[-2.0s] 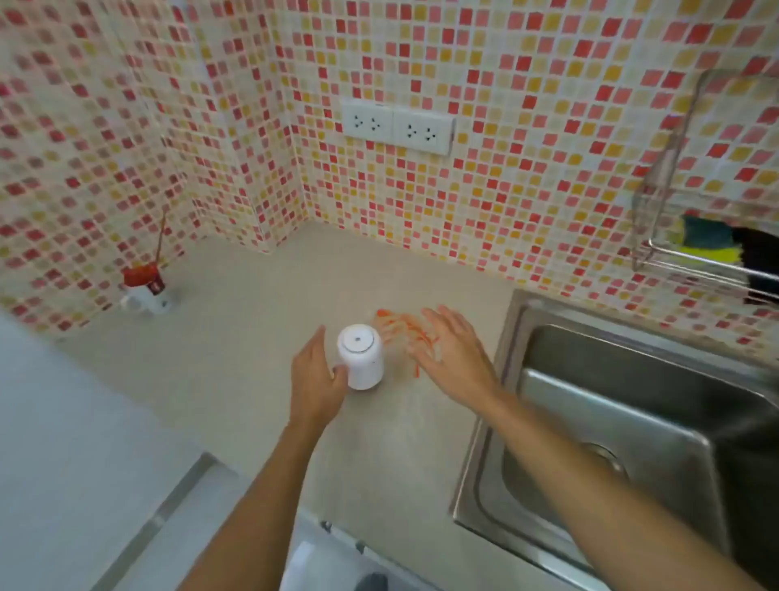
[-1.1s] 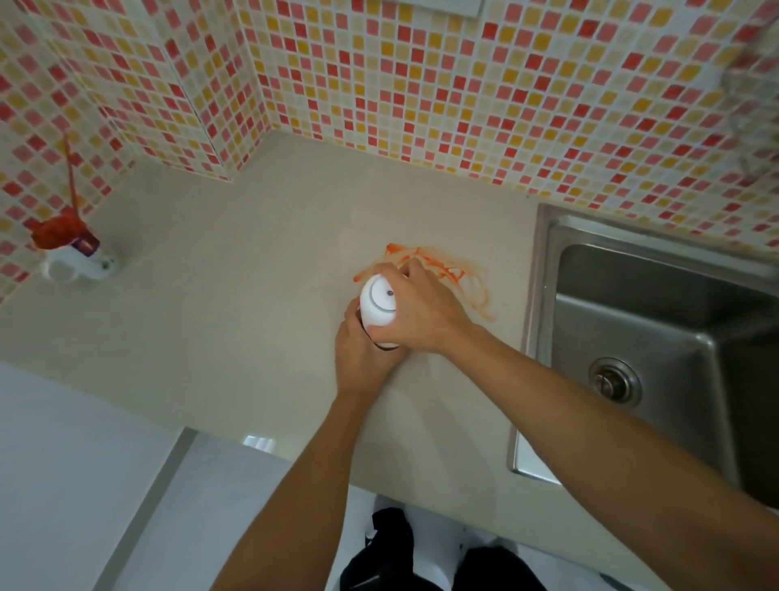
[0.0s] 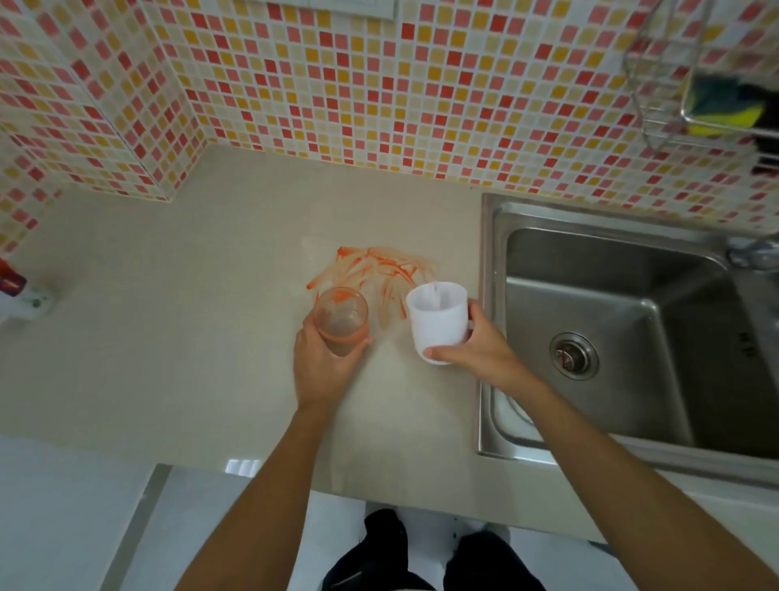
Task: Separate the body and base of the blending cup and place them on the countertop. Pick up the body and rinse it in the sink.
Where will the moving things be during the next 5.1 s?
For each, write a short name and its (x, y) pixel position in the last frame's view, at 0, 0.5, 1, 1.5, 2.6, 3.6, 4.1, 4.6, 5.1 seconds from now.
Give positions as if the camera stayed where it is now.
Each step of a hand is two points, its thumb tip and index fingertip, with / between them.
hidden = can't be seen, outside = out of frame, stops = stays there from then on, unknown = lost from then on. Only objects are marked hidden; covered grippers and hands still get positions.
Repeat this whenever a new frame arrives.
clear blending cup body: (341, 318) (340, 319) (340, 318) (334, 315) (582, 367) (586, 378) (609, 344) (756, 268) (773, 256)
left hand: (372, 338)/(323, 310) (374, 338)/(323, 309) (374, 338)/(324, 308) (369, 334)/(319, 306) (598, 397)/(561, 349) (564, 408)/(589, 361) (606, 372)/(599, 325) (771, 306)/(743, 248) outside/(775, 238)
right hand: (425, 353)/(447, 303) (418, 366)/(446, 304) (452, 374)/(458, 314) (471, 373)/(488, 336) (653, 416)/(665, 382) (667, 420)/(673, 392) (673, 415)/(679, 391) outside (761, 281)/(750, 257)

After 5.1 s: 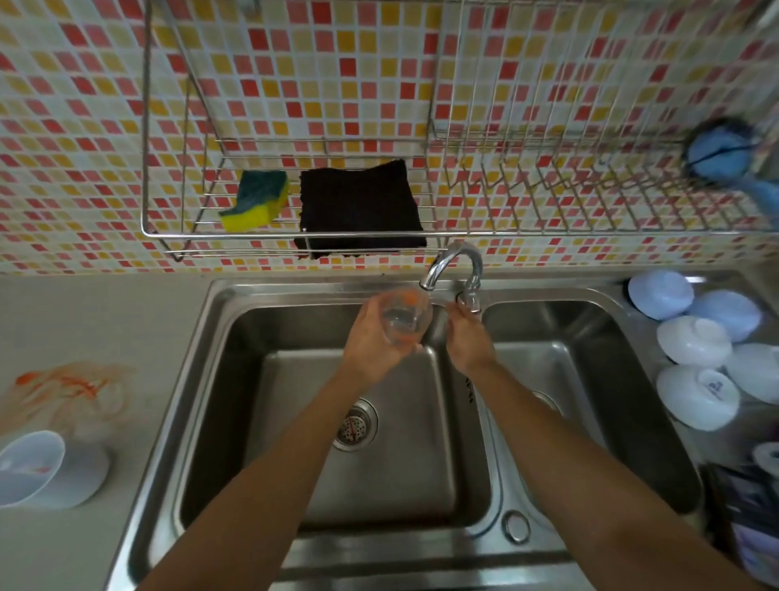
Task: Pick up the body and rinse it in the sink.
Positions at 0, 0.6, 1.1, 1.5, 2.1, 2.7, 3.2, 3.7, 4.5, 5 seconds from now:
clear blending cup body: (403, 317) (412, 322) (414, 323) (409, 325) (418, 320) (426, 323) (393, 385) (383, 414) (363, 397) (294, 386)
left hand: (425, 351)/(403, 299) (434, 353)/(410, 305) (436, 353)/(410, 305) (431, 351)/(402, 307) (439, 346)/(414, 299) (446, 348)/(418, 303) (401, 404)/(388, 369) (403, 435)/(380, 402) (383, 403)/(350, 375) (323, 406)/(276, 365)
right hand: (456, 328)/(447, 305) (447, 323)/(444, 309) (452, 322)/(444, 310) (466, 307)/(460, 305) (481, 367)/(490, 350) (475, 415)/(480, 377) (474, 413)/(480, 376) (474, 409)/(481, 375) (467, 395)/(478, 369) (339, 339)/(340, 311)

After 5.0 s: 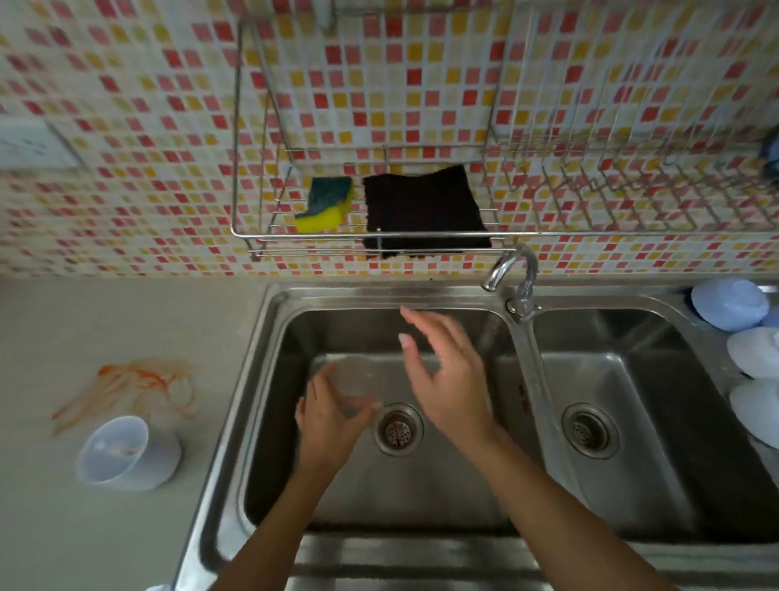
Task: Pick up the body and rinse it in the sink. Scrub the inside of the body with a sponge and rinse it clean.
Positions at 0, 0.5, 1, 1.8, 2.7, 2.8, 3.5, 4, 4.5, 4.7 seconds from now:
clear blending cup body: (352, 384) (287, 340) (269, 363) (341, 356) (379, 353) (377, 353) (364, 361) (364, 373) (360, 363) (358, 366)
yellow and green sponge: (325, 205) (321, 204) (342, 172) (364, 363) (399, 360) (394, 368) (376, 377) (379, 380) (380, 369) (377, 369)
left hand: (380, 405)/(334, 363) (317, 358)/(270, 311) (293, 388)/(255, 331) (341, 391)/(334, 323) (378, 384)/(382, 327) (377, 385)/(379, 326) (371, 391)/(357, 337) (363, 404)/(362, 345) (362, 399)/(354, 322) (377, 409)/(342, 333)
right hand: (408, 336)/(408, 308) (304, 192)/(342, 168) (338, 169)/(342, 141) (377, 386)/(355, 369) (411, 385)/(390, 369) (401, 397)/(389, 378) (397, 388)/(372, 376) (400, 397)/(373, 388) (393, 383)/(380, 377) (391, 390)/(375, 376)

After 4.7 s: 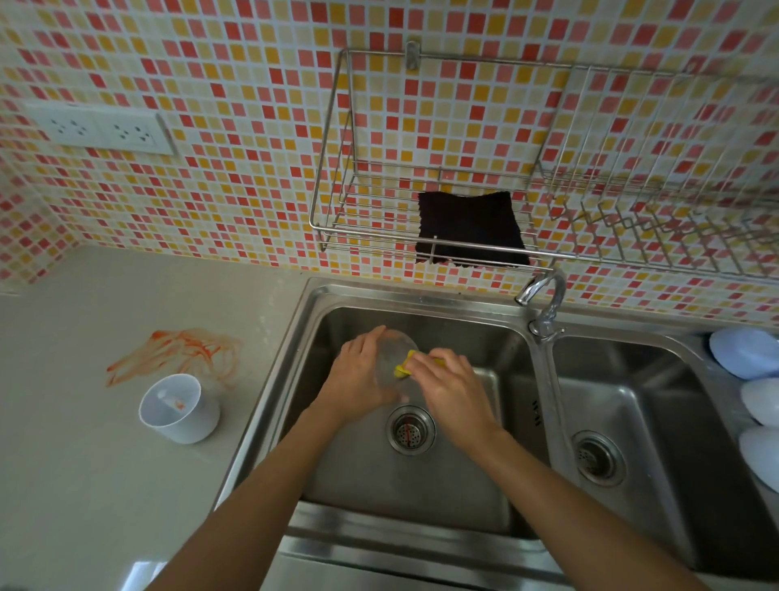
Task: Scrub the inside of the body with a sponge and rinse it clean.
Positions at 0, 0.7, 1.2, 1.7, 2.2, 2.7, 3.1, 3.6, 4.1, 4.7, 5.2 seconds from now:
yellow and green sponge: (410, 364) (410, 370) (409, 375) (422, 363) (426, 348) (426, 348) (423, 363) (416, 366) (411, 374) (414, 357) (418, 347)
left hand: (408, 399)/(382, 328) (398, 388)/(403, 333) (395, 386)/(409, 335) (415, 389)/(405, 329) (406, 391)/(406, 335) (410, 387)/(417, 328) (404, 386)/(413, 323) (412, 389)/(410, 334) (401, 393)/(411, 336) (413, 394)/(391, 324) (411, 389)/(409, 333)
right hand: (421, 384)/(409, 370) (426, 387)/(408, 369) (424, 397)/(402, 378) (432, 377)/(421, 370) (443, 366)/(422, 354) (446, 376)/(424, 357) (435, 371)/(425, 369) (438, 393)/(412, 378) (433, 399)/(406, 382) (427, 369)/(414, 362) (435, 362)/(416, 355)

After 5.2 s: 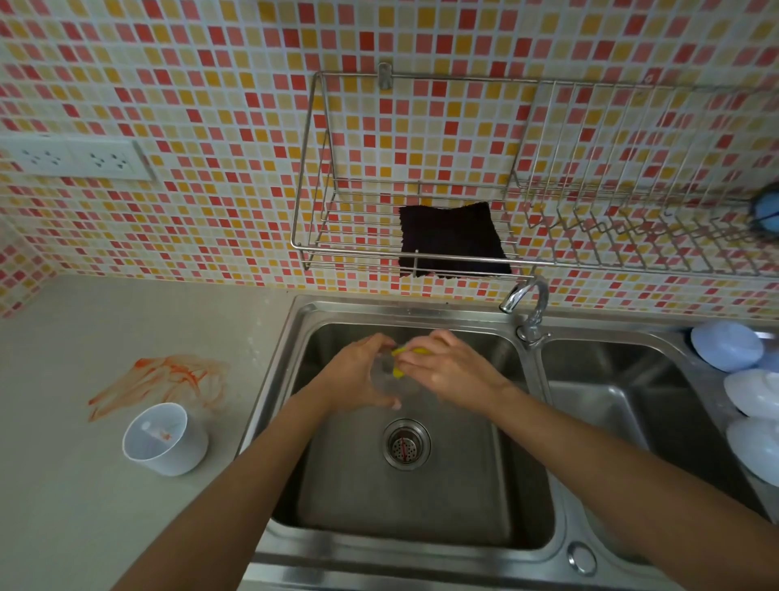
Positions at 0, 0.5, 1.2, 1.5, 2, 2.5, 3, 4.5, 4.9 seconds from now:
clear blending cup body: (389, 372) (386, 375) (377, 372) (361, 370) (342, 354) (324, 328) (325, 339) (509, 343) (502, 346)
yellow and green sponge: (407, 361) (404, 366) (403, 369) (389, 391) (394, 361) (363, 213) (358, 227) (368, 230) (368, 230)
left hand: (402, 404)/(397, 347) (394, 408)/(393, 354) (381, 409)/(381, 349) (367, 406)/(364, 348) (350, 386)/(339, 327) (337, 358)/(323, 303) (340, 367)/(325, 316) (527, 369)/(497, 323) (527, 373)/(492, 329)
right hand: (425, 375)/(405, 369) (423, 386)/(398, 378) (425, 415)/(396, 389) (398, 399)/(382, 384) (388, 342)/(393, 342) (365, 186)/(370, 191) (374, 209)/(363, 224) (521, 361)/(508, 330) (522, 361)/(508, 334)

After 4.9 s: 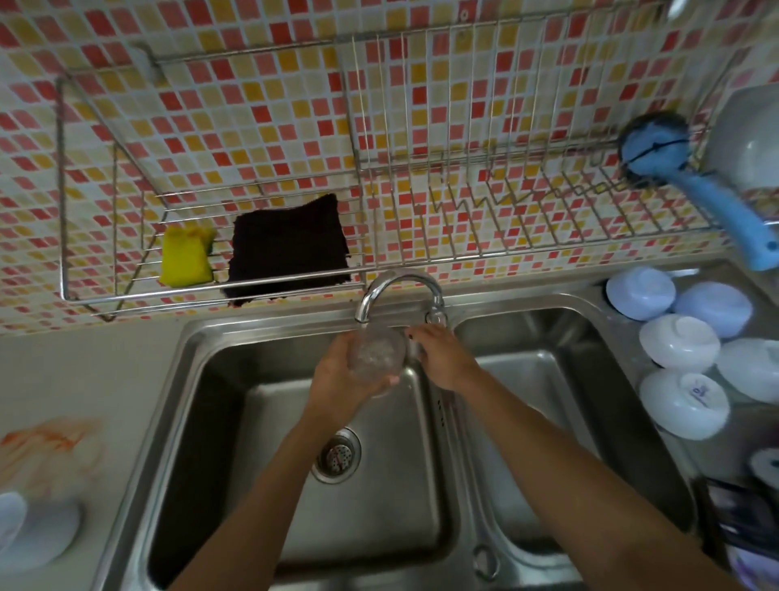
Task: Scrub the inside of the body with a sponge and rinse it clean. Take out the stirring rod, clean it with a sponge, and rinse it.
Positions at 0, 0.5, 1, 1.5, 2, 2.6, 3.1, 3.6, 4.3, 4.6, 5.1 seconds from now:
clear blending cup body: (375, 355) (365, 369) (373, 365) (346, 371) (323, 476) (287, 510) (267, 491) (106, 539) outside outside outside
chrome faucet handle: (426, 330) (422, 333) (438, 321) stops
left hand: (399, 382)/(367, 335) (385, 394)/(357, 356) (393, 395)/(364, 344) (371, 397)/(334, 354) (345, 508)/(312, 454) (280, 567)/(305, 509) (270, 539)/(296, 480) (146, 552)/(80, 516) outside outside outside
right hand: (424, 354)/(406, 327) (414, 349)/(410, 331) (440, 322)/(437, 323) (448, 323)/(442, 318) (379, 497)/(394, 449) (380, 509)/(399, 462) (379, 508)/(400, 461) (322, 494)/(347, 458) outside/(17, 501) outside outside

